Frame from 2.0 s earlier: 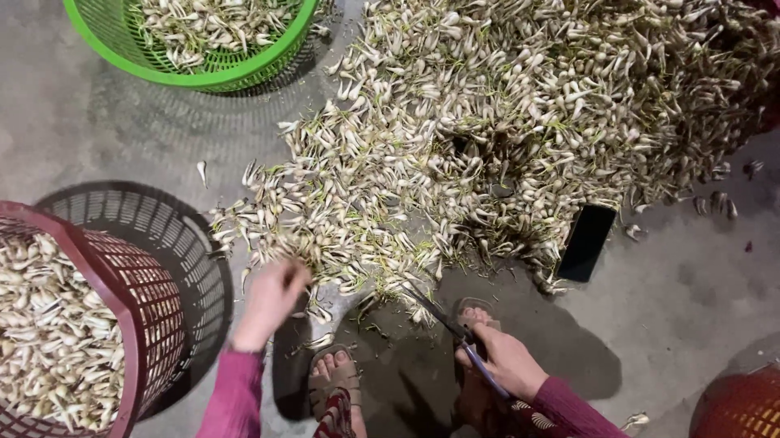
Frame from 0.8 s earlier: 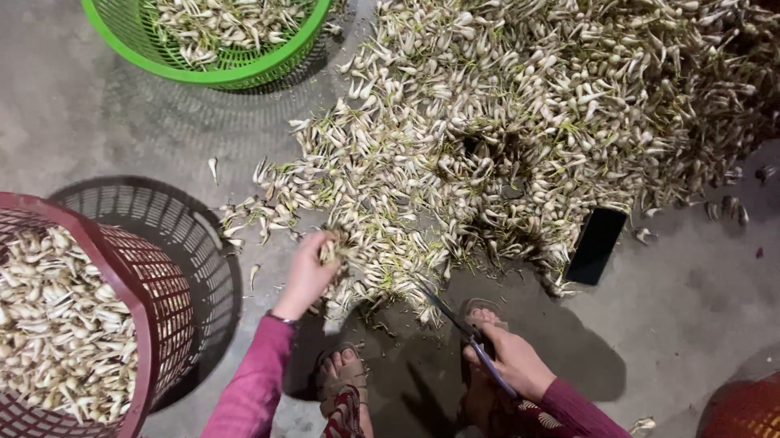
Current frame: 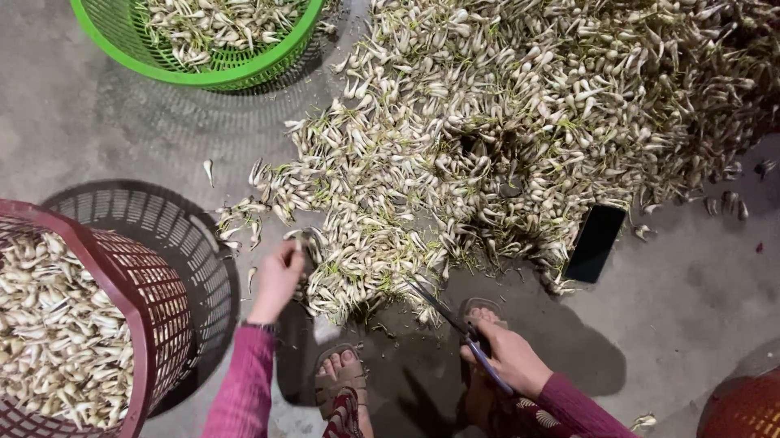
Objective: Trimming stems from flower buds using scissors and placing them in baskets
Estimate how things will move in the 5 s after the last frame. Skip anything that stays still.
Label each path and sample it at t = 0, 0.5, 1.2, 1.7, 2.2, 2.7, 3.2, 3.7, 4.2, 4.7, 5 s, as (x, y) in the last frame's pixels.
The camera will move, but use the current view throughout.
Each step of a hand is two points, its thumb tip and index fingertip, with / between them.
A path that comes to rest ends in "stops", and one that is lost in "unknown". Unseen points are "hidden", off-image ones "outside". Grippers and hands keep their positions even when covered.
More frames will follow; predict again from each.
purple-handled scissors: (468, 337) (451, 334) (466, 329) (469, 330) (467, 331) (468, 336) (469, 336) (469, 332) (465, 332) (461, 337) (455, 340)
white bud: (297, 243) (382, 295) hidden hidden hidden hidden hidden hidden hidden hidden hidden
white bud: hidden hidden hidden hidden hidden hidden hidden hidden hidden (361, 289) (377, 293)
left hand: (300, 256)/(303, 242) (384, 303)/(391, 295) (291, 232)/(289, 215) (349, 251)/(345, 245) (325, 263)/(327, 261) (318, 266)/(323, 246) (335, 251)/(329, 250) (330, 288)/(335, 276) (345, 297)/(354, 287) (358, 294)/(360, 290) (381, 299)/(387, 289)
right hand: (463, 350)/(471, 333) (447, 351)/(469, 337) (462, 346)/(469, 328) (465, 350)/(471, 327) (462, 349)/(471, 331) (462, 352)/(477, 346) (464, 353)/(472, 333) (464, 351)/(471, 330) (462, 351)/(471, 338) (459, 354)/(476, 349) (454, 359)/(473, 348)

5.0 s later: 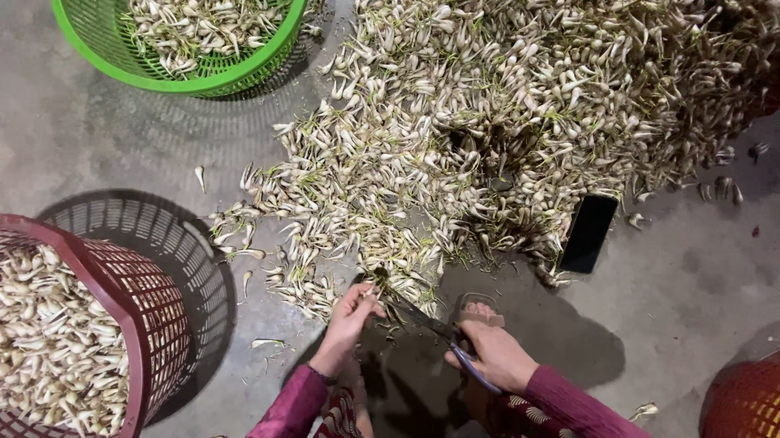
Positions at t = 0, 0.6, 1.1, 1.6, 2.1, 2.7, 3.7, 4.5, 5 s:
purple-handled scissors: (448, 337) (451, 337) (452, 335) (453, 337) (501, 323) (507, 316) (498, 316) stops
green plastic basket: (179, 23) (179, 23) (179, 23) (179, 23) (179, 23) (224, 83) (227, 112) stops
handful of white buds: hidden hidden hidden hidden hidden hidden (406, 247) (259, 113) hidden
left hand: (374, 299)/(380, 289) (373, 304)/(383, 296) (234, 306)/(211, 274) (359, 274)/(342, 231) (277, 145)/(270, 131) (286, 199)/(273, 174) (422, 291)/(438, 246) (293, 168)/(241, 105) (336, 230)/(317, 209)
right hand: (448, 356)/(466, 344) (445, 357)/(473, 347) (445, 351)/(467, 339) (449, 351)/(461, 333) (495, 338)/(508, 340) (500, 326)/(522, 336) (492, 322)/(504, 330) stops

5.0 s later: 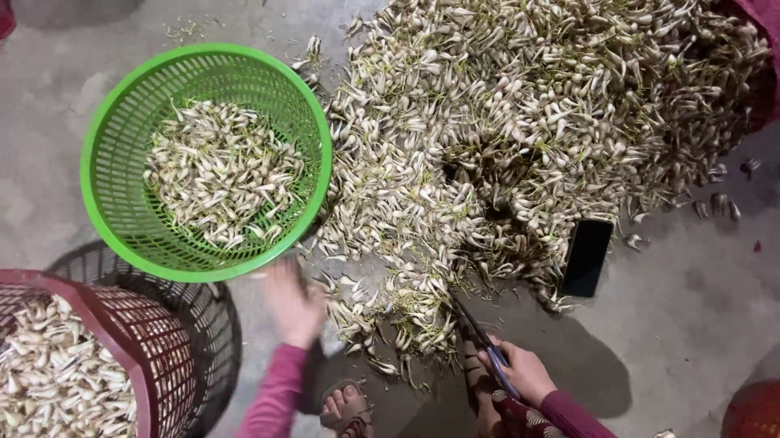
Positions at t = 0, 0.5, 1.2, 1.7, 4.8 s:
purple-handled scissors: (489, 346) (494, 346) (506, 341) (520, 342) hidden
handful of white buds: hidden (397, 248) (416, 289) (414, 264) hidden
left hand: (313, 271)/(297, 248) (430, 287)/(419, 249) (433, 349)/(451, 308) (406, 277)/(413, 268) (403, 314)/(421, 289)
right hand: (482, 355)/(493, 359) (485, 354)/(497, 357) (495, 342)/(502, 355) (513, 345)/(524, 364) unknown

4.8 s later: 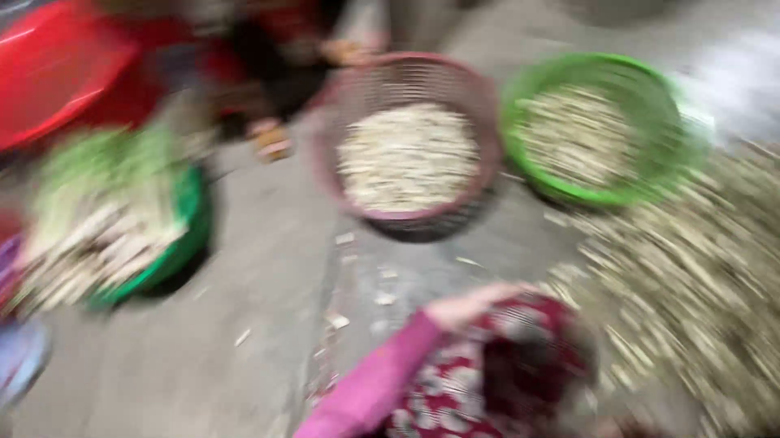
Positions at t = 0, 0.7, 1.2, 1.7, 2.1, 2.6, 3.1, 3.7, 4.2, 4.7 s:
purple-handled scissors: hidden outside (772, 427) (741, 427) (720, 401) (696, 380) (703, 375) (709, 390) (662, 381) (653, 377)
white bud: hidden hidden hidden hidden hidden hidden hidden hidden (632, 279) (628, 304)
left hand: (502, 309)/(530, 295) (528, 342)/(527, 346) (444, 321)/(446, 326) (483, 303)/(482, 296) (433, 288)/(440, 285) (556, 270)/(555, 233) (570, 271)/(587, 251) (651, 258)/(653, 251) (628, 280)/(636, 271) (626, 314)/(628, 312)

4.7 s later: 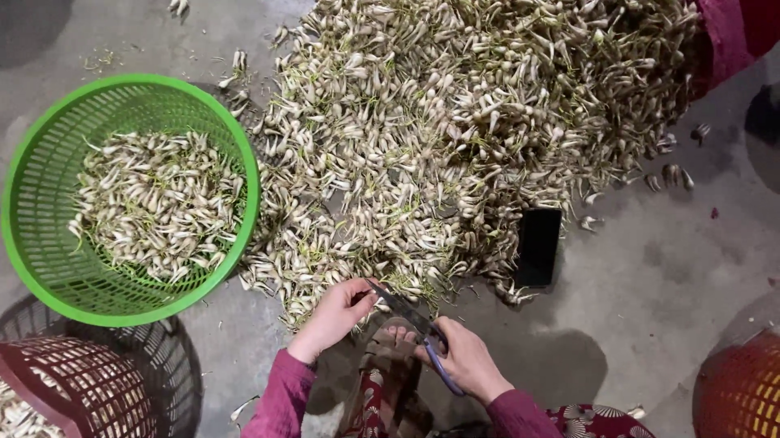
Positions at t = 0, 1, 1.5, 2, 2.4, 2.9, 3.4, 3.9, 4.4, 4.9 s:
purple-handled scissors: (427, 335) (441, 330) (431, 337) (435, 337) (426, 339) (445, 322) (446, 322) (427, 341) (438, 333) (443, 322)
white bud: hidden (341, 247) (375, 293) (386, 300) (378, 316) hidden hidden hidden hidden hidden
white bud: hidden hidden hidden hidden hidden hidden (329, 268) (369, 302) hidden hidden
left hand: (370, 301)/(377, 296) (341, 252)/(331, 223) (373, 303)/(377, 301) (378, 307)/(388, 296) (373, 319)/(381, 320) (103, 350)/(99, 341) (325, 277)/(325, 267) (363, 303)/(375, 301) (361, 300)/(364, 296) (360, 276)/(358, 268)
right hand: (413, 349)/(437, 341) (430, 339)/(445, 345) (424, 354)/(436, 343) (421, 353)/(442, 353) (417, 361)/(443, 340) (430, 341)/(453, 343) (434, 343)/(458, 345) (422, 359)/(435, 340) (428, 343)/(439, 346) (428, 338)/(447, 342)

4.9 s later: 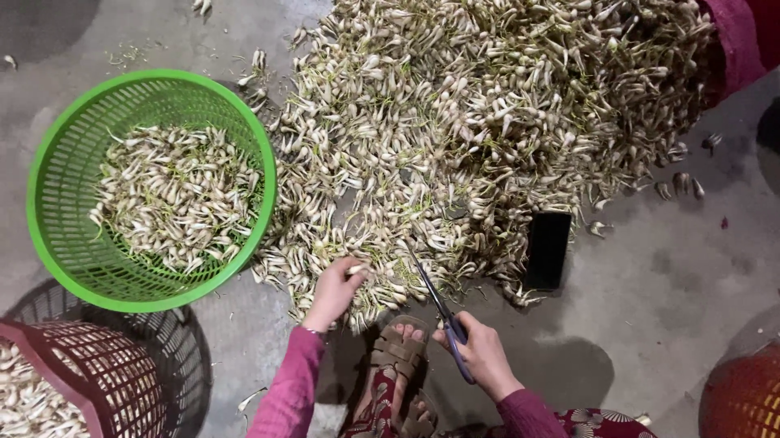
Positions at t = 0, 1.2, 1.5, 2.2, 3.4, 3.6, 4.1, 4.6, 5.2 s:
purple-handled scissors: (446, 320) (430, 331) (437, 332) (441, 322) (434, 330) (438, 329) (431, 332) (429, 337) (424, 342)
white bud: (357, 269) (377, 292) (371, 291) hidden hidden hidden hidden hidden hidden
white bud: hidden hidden hidden hidden hidden hidden (329, 271) (343, 277) (364, 300)
left hand: (364, 273)/(362, 265) (379, 300)/(387, 300) (372, 304)/(376, 294) (341, 280)/(358, 265) (365, 295)/(371, 291) (338, 258)/(329, 264) (336, 273)/(335, 261) (346, 284)/(351, 268) (364, 313)/(370, 315)
right hand: (431, 335)/(450, 340) (421, 351)/(440, 338) (424, 346)/(451, 351) (428, 339)/(453, 346) (423, 344)/(444, 349) (427, 343)/(450, 347) (422, 345)/(442, 349) (421, 352)/(435, 351) (414, 363)/(438, 359)

